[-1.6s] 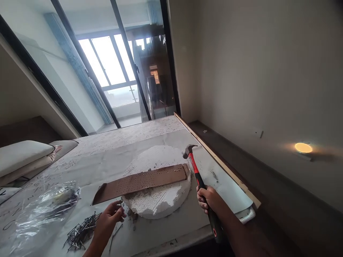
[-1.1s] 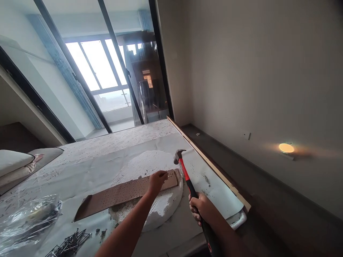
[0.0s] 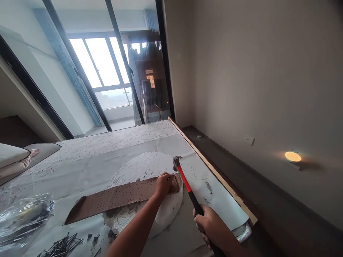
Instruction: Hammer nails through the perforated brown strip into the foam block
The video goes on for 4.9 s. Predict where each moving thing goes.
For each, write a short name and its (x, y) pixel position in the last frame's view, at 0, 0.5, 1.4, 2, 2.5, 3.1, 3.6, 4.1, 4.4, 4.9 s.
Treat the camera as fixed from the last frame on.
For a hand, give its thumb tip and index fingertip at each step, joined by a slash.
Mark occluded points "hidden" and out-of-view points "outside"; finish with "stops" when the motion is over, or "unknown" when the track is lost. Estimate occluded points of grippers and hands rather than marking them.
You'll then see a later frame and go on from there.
red and black claw hammer: (191, 193) (191, 194) (191, 195) (186, 201) (188, 204) (180, 205) (191, 205) (184, 204) (180, 200) (163, 199)
steel nail: hidden hidden hidden hidden hidden hidden (90, 247) (89, 234) (125, 205) (140, 188)
left hand: (173, 176)/(174, 179) (173, 178)/(174, 183) (173, 180)/(175, 185) (160, 176)/(163, 171) (86, 254)/(91, 252) outside (91, 252)/(94, 243) (93, 238)/(100, 232) (125, 203)/(130, 203) (142, 187)/(144, 188)

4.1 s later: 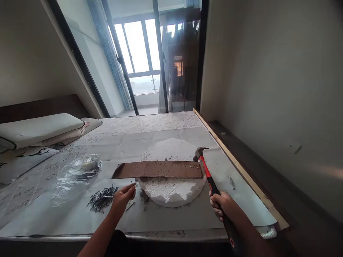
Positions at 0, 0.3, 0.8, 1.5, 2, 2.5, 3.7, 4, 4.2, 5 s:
red and black claw hammer: (211, 183) (207, 179) (191, 175) (186, 176) (184, 179) (186, 181) (187, 184) (190, 186) (195, 187) (195, 185)
steel nail: (132, 183) (158, 171) (167, 163) (170, 165) (171, 166) (171, 169) (165, 168) stops
left hand: (136, 187)/(138, 185) (159, 169)/(160, 171) (169, 162)/(170, 163) (171, 164)/(173, 167) (171, 166)/(172, 170) (171, 169)/(173, 171) (123, 218)/(122, 218) (125, 216)/(125, 216) (123, 212)/(126, 213) (143, 195)/(145, 190)
right hand: (211, 198)/(211, 195) (207, 193)/(206, 191) (193, 195)/(193, 193) (191, 203)/(191, 201) (190, 205)/(189, 203) (190, 205)/(191, 203) (189, 205)/(190, 204) (191, 205)/(193, 204) (196, 208)/(197, 206) (196, 206)/(198, 204)

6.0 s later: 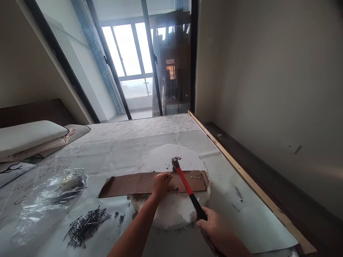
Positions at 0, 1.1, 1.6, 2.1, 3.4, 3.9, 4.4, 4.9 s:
red and black claw hammer: (191, 193) (191, 195) (188, 200) (190, 197) (194, 194) (195, 194) (189, 199) hidden
left hand: (171, 176)/(173, 178) (171, 179)/(172, 182) stops
right hand: (195, 222)/(193, 220) (195, 226)/(196, 225) (194, 229)/(194, 228) (196, 231)/(195, 230) (200, 221)/(199, 219) (200, 223)/(196, 220) (197, 232)/(195, 230) unknown

